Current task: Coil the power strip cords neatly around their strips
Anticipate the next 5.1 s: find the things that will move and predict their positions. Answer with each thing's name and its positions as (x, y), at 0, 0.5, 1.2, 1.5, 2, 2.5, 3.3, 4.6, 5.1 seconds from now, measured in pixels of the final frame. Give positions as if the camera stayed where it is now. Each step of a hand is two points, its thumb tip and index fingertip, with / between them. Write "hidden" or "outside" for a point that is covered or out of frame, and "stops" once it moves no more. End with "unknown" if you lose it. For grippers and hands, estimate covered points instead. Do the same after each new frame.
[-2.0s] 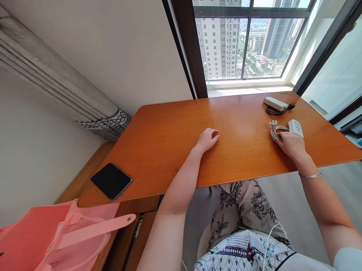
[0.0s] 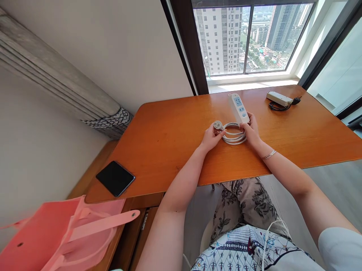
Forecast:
white power strip with white cord: (239, 109) (260, 101) (258, 106) (253, 108) (247, 117) (249, 117) (249, 122) stops
left hand: (227, 130)/(220, 129) (178, 121)/(181, 123) (216, 125)/(218, 120) (188, 116)/(193, 118) (195, 113)/(202, 121) (197, 115)/(206, 123) (203, 118)/(198, 112) (226, 142)/(225, 123) (182, 113)/(204, 122)
right hand: (239, 123)/(242, 112) (256, 116)/(260, 109) (256, 117)/(259, 114) (251, 118)/(255, 112) (246, 125)/(249, 115) (230, 130)/(230, 131) (304, 69)/(292, 74) (218, 122)/(215, 120) (211, 119)/(219, 124)

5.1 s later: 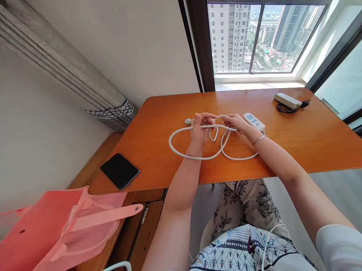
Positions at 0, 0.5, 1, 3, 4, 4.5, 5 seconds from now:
white power strip with white cord: (255, 122) (249, 121) (252, 123) (320, 125) (340, 128) stops
left hand: (191, 108)/(212, 119) (168, 104)/(190, 108) (141, 124)/(158, 113) unknown
right hand: (218, 116)/(226, 122) (254, 103)/(252, 103) (305, 94)/(295, 90) (299, 134)/(300, 134) (311, 131)/(311, 133) (311, 131)/(311, 133) (308, 132)/(309, 132)

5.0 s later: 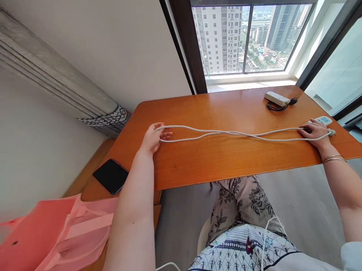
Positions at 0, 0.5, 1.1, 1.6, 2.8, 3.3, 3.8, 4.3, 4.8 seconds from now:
white power strip with white cord: (322, 122) (321, 122) (321, 122) (317, 123) (310, 123) stops
cream power strip with black cord: (277, 99) (277, 99) (277, 99) (277, 99) (277, 99) (264, 107) (242, 119) (239, 122) (245, 121)
left hand: (165, 127)/(161, 125) (164, 146)/(155, 149) (170, 140)/(165, 140) (169, 141)/(165, 138) (208, 128)/(209, 124) (221, 129)/(221, 125) (231, 135)/(227, 123) (207, 118)/(217, 119) (203, 123)/(207, 118)
right hand: (298, 129)/(299, 128) (300, 128)/(299, 128) (295, 131)/(296, 124) (295, 151)/(293, 148) (273, 115)/(274, 108) unknown

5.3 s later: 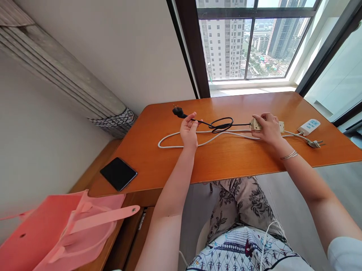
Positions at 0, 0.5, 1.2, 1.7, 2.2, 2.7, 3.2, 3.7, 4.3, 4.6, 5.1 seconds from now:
cream power strip with black cord: (266, 126) (256, 125) (252, 130) (252, 133) (257, 134) (256, 135) (254, 135) (252, 138) (250, 142) (250, 141) (254, 135)
left hand: (197, 119)/(194, 115) (222, 144)/(213, 116) (216, 128)/(215, 128) (219, 130)/(218, 129) (218, 128)/(218, 134) (217, 129)/(216, 132) (219, 133)/(216, 129) (226, 143)/(225, 140) (228, 147)/(228, 144) (225, 158)/(231, 140) (221, 138)/(229, 137)
right hand: (253, 130)/(252, 116) (243, 127)/(243, 113) (240, 134)/(239, 118) (237, 139)/(232, 125) (235, 131)/(231, 131) (243, 127)/(241, 126) (248, 124)/(246, 124) (247, 126)/(243, 125) (248, 122)/(242, 121) (249, 117)/(245, 122) (235, 137)/(227, 131)

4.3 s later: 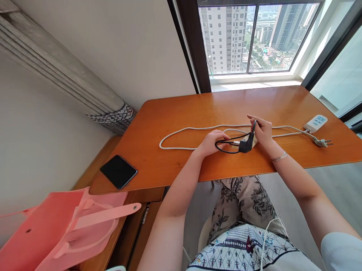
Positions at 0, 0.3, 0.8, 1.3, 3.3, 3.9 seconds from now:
cream power strip with black cord: (253, 139) (253, 139) (257, 133) (257, 133) (324, 125) (334, 125)
left hand: (230, 145)/(230, 141) (227, 156)/(232, 137) (223, 136)/(231, 134) (218, 128)/(218, 127) (173, 129)/(171, 132) (221, 140)/(218, 123)
right hand: (250, 118)/(245, 117) (252, 113)/(247, 118) (237, 134)/(229, 127) (230, 151)/(222, 132) unknown

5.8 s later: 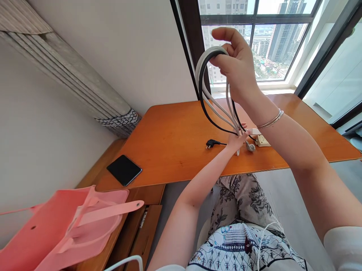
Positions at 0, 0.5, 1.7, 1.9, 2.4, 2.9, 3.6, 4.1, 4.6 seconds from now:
white power strip with white cord: (255, 132) (247, 131) (246, 133) (246, 134) (248, 134) (249, 131) (237, 135) (218, 135) (220, 135)
cream power strip with black cord: (264, 141) (260, 141) (254, 144) (253, 144) (255, 144) (258, 144) (243, 144) stops
right hand: (207, 57)/(212, 38) (244, 68)/(251, 63) (263, 85)/(267, 92) (265, 82)/(277, 92) (261, 48)/(266, 64) (261, 49)/(259, 63) (269, 123)/(270, 134) (257, 121)/(258, 121) (252, 133)/(248, 122)

